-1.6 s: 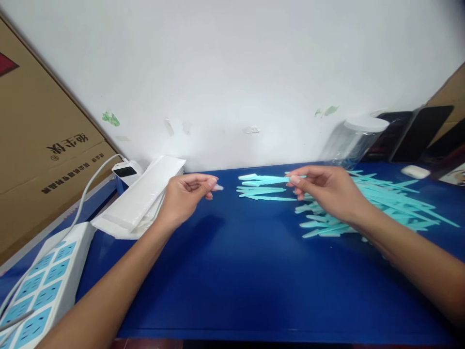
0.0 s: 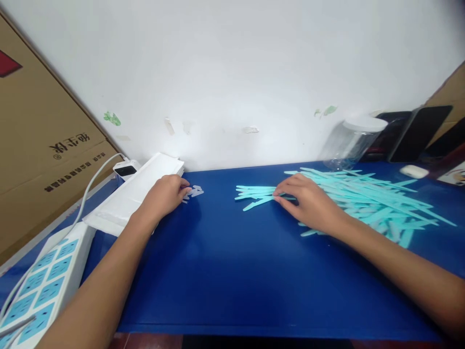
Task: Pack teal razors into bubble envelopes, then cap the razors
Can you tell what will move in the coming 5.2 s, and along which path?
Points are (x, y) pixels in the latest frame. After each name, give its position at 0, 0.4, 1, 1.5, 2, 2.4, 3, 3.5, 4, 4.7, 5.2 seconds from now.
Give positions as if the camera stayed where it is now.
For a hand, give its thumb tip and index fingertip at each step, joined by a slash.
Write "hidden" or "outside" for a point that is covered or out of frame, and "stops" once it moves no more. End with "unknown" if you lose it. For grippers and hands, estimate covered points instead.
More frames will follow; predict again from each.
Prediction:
bunch of teal razors: hidden hidden hidden hidden (320, 166) (328, 172) (332, 177) (332, 175) (330, 174) (324, 171) (267, 214)
left hand: (192, 187)/(191, 188) (203, 186)/(203, 188) (210, 189)/(210, 187) (213, 190)/(213, 191) (216, 191)/(216, 192) (217, 192)/(218, 193) (217, 191)/(218, 192) (217, 191)/(218, 192) (218, 193)/(220, 194) (220, 192)/(221, 193) (258, 216)/(259, 209)
right hand: (278, 197)/(274, 198) (283, 191)/(278, 193) (325, 177)/(331, 179) (323, 175)/(325, 177) (319, 166)/(323, 169) (319, 169)/(320, 172) (312, 183)/(320, 183) (312, 181)/(320, 181) (312, 179)/(320, 180) (314, 174)/(318, 174) (263, 219)/(265, 223)

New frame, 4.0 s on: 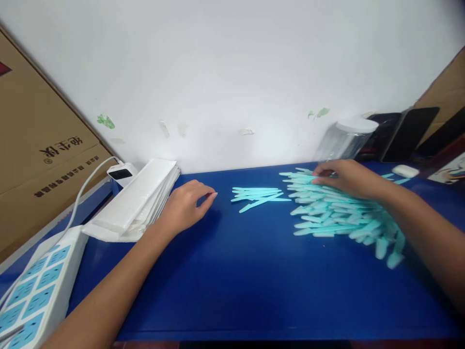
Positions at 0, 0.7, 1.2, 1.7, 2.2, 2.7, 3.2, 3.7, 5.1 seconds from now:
bunch of teal razors: (325, 175) (319, 172) (262, 217) (257, 215) (268, 197) (257, 198) stops
clear razor caps: hidden hidden hidden (236, 210) (192, 175) (184, 188) (180, 196) stops
left hand: (215, 195)/(216, 196) (216, 194)/(217, 196) (254, 219)/(254, 211) (239, 206)/(238, 210) (192, 168)/(190, 179) (192, 178)/(186, 186) (192, 189)/(188, 194) (192, 196)/(196, 192) (208, 195)/(209, 193)
right hand: (307, 180)/(316, 181) (310, 175)/(314, 175) (259, 221)/(261, 225) (258, 215)/(271, 231) (269, 200)/(283, 215) (259, 196)/(258, 196) (273, 201)/(269, 201) (298, 176)/(295, 176) (318, 178)/(324, 178)

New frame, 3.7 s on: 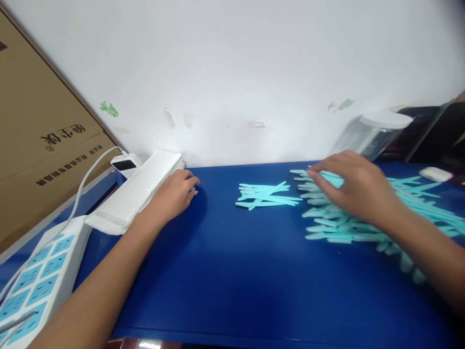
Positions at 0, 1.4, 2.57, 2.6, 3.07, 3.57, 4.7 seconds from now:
left hand: (197, 190)/(201, 187) (214, 190)/(214, 189) (262, 212)/(254, 207) (261, 211)/(252, 208) (255, 211)/(246, 207) (255, 205)/(253, 207) (204, 186)/(199, 191)
right hand: (315, 174)/(311, 174) (334, 177)/(339, 177) (282, 211)/(287, 214) stops

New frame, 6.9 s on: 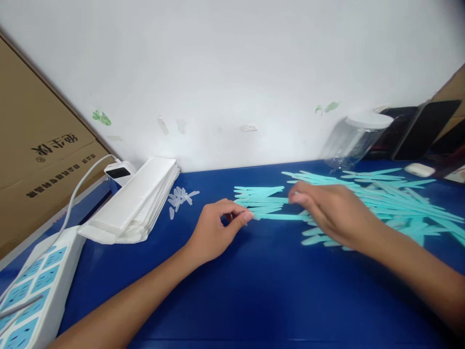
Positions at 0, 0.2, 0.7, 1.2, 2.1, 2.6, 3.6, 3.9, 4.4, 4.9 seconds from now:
bunch of teal razors: (275, 213) (278, 219) (278, 224) (268, 223) (261, 214) (260, 217) (259, 204) stops
left hand: (253, 215)/(251, 223) (256, 217)/(253, 225) (261, 230)/(266, 228) (264, 231)/(271, 228) (244, 219)/(249, 218) (251, 227)/(255, 227) (202, 190)/(201, 190) (195, 192)/(193, 192) (204, 190)/(202, 190) (200, 189)/(202, 185)
right hand: (290, 201)/(288, 207) (301, 193)/(283, 195) (277, 224)/(280, 218) (276, 224)/(266, 221) (280, 221)/(273, 224) (280, 227)/(269, 226) (262, 208)/(253, 205) (264, 201)/(260, 202) (306, 173)/(302, 175) (314, 178)/(315, 174)

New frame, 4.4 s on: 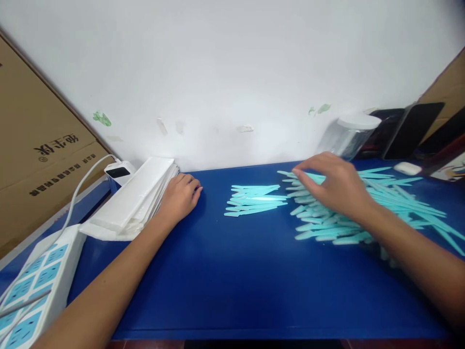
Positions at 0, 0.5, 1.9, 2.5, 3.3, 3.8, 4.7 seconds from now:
bunch of teal razors: hidden hidden (261, 203) (272, 191) (262, 209) (256, 209) (269, 201)
left hand: (202, 189)/(201, 189) (199, 188)/(200, 184) (241, 206)/(245, 197) (215, 181)/(217, 197) (244, 199)/(243, 228) (242, 201)/(234, 225) (233, 204)/(226, 223)
right hand: (299, 172)/(295, 174) (309, 177)/(309, 174) (273, 208)/(276, 217) (280, 194)/(284, 201) (271, 215)/(266, 208) (271, 217)/(259, 208) (278, 188)/(271, 194)

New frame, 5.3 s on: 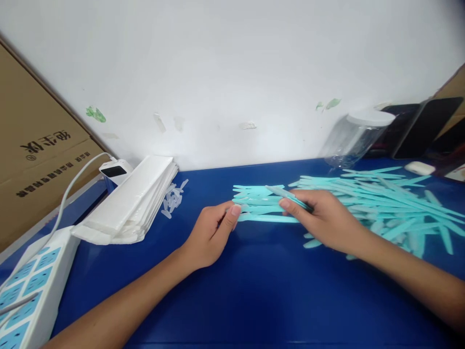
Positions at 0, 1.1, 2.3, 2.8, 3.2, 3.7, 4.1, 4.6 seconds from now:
bunch of teal razors: (273, 207) (273, 198) (269, 206) (262, 207) (262, 214) (266, 227) (261, 217) (256, 210)
clear razor caps: (237, 210) (206, 183) (179, 195) (174, 200) stops
left hand: (238, 207)/(231, 232) (200, 178)/(197, 206) (189, 193)/(179, 203) (232, 202)/(226, 202) (251, 220)/(248, 229) (262, 239)/(264, 235) (250, 225)/(254, 223) (243, 217)/(249, 216)
right hand: (277, 201)/(295, 219) (272, 201)/(278, 201) (277, 208)/(276, 205) (278, 212)/(265, 208) (274, 221)/(263, 217) (274, 229)/(260, 229) (272, 232)/(265, 230) (272, 224)/(264, 224)

